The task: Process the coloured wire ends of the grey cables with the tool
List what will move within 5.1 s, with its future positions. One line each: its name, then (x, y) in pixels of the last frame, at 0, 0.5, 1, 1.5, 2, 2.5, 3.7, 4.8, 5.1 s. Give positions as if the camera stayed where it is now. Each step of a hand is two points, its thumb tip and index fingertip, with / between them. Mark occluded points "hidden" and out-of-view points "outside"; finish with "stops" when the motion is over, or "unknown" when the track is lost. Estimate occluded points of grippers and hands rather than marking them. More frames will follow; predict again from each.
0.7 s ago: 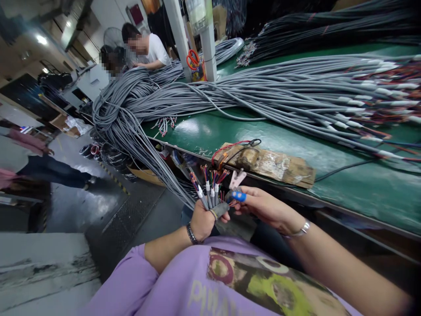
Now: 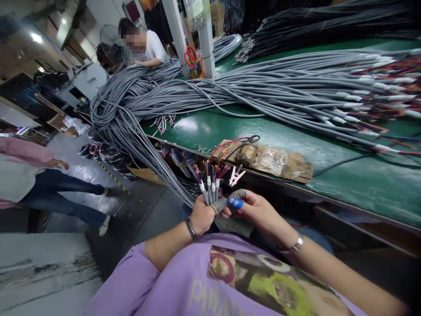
right hand: (231, 199)/(234, 203) (240, 187)/(242, 194) (225, 200)/(229, 205) (223, 194)/(227, 202) (229, 193)/(230, 199) (230, 192)/(228, 199) (223, 199)/(229, 206) (222, 200)/(223, 195) (221, 197)/(224, 195)

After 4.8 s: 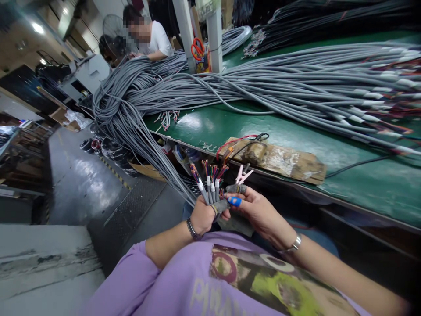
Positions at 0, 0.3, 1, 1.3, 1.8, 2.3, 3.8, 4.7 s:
bunch of grey cables with coloured wire ends: (210, 194) (210, 194) (210, 196) (213, 196) (215, 198) (214, 196) (214, 190) (214, 186)
left hand: (231, 199)/(228, 209) (232, 200)/(229, 210) (230, 199)/(229, 212) (235, 204)/(231, 215) (236, 211)/(230, 218) (235, 204)/(230, 214) (239, 196)/(234, 205) (238, 188)/(235, 201)
right hand: (229, 198)/(229, 194) (227, 196)/(230, 194) (230, 198)/(234, 195) (232, 197)/(234, 195) (231, 201)/(230, 198) (236, 196)/(233, 195) (253, 166)/(240, 177) (253, 166)/(236, 175)

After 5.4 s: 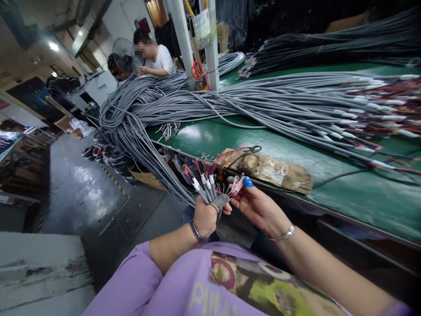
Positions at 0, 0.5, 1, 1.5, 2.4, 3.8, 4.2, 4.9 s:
bunch of grey cables with coloured wire ends: (207, 193) (208, 194) (209, 203) (212, 205) (210, 204) (212, 192) (211, 194) (215, 205)
left hand: (227, 194)/(228, 205) (229, 196)/(230, 207) (228, 208)/(227, 219) (230, 211)/(227, 222) (229, 211)/(227, 223) (234, 198)/(230, 209) (234, 199)/(230, 210) (236, 217)/(230, 224)
right hand: (242, 177)/(236, 183) (247, 177)/(235, 184) (225, 206)/(227, 211) (225, 205)/(230, 214) (242, 193)/(244, 195) (245, 174)/(235, 185) (247, 176)/(237, 187) (228, 206)/(229, 211)

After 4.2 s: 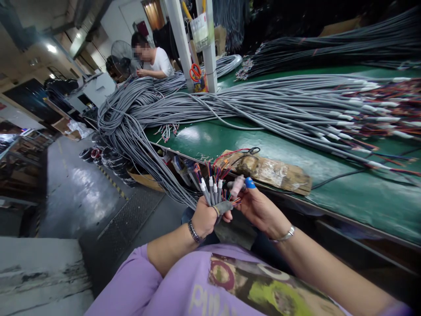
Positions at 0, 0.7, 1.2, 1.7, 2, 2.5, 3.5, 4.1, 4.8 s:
bunch of grey cables with coloured wire ends: (211, 196) (215, 208) (212, 205) (208, 203) (209, 202) (209, 202) (204, 202) (209, 193) (211, 196)
left hand: (234, 201)/(230, 213) (237, 219)/(230, 226) (231, 210)/(229, 222) (227, 206)/(227, 218) (229, 207)/(228, 220) (230, 209)/(227, 221) (226, 204)/(224, 217) (232, 198)/(229, 210) (233, 200)/(232, 211)
right hand: (246, 177)/(236, 189) (228, 208)/(229, 213) (229, 208)/(231, 211) (239, 199)/(242, 206) (230, 206)/(232, 211) (232, 207)/(232, 207) (240, 194)/(242, 202) (244, 182)/(242, 192) (245, 178)/(234, 185)

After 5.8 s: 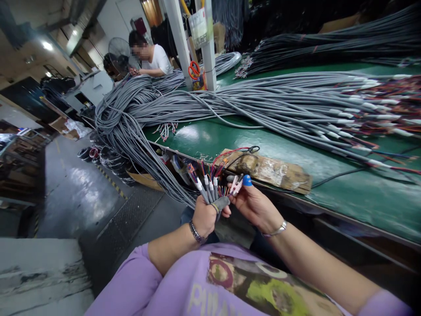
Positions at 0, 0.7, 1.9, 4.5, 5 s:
bunch of grey cables with coloured wire ends: (209, 193) (189, 189) (190, 192) hidden hidden
left hand: (229, 195)/(230, 208) (208, 188)/(213, 193) (208, 193)/(215, 201) unknown
right hand: (242, 174)/(234, 180) (249, 186)/(241, 194) (231, 216)/(231, 220) unknown

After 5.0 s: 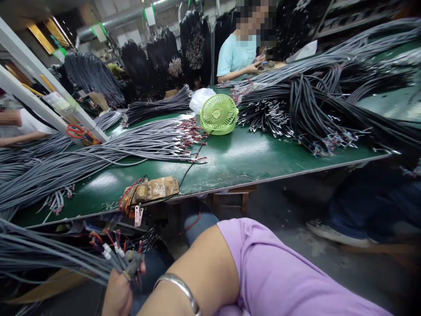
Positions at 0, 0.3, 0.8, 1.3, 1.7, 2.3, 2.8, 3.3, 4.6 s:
bunch of grey cables with coloured wire ends: hidden hidden (123, 252) (129, 255) (115, 257) (131, 254) (121, 256) (124, 257) (116, 237)

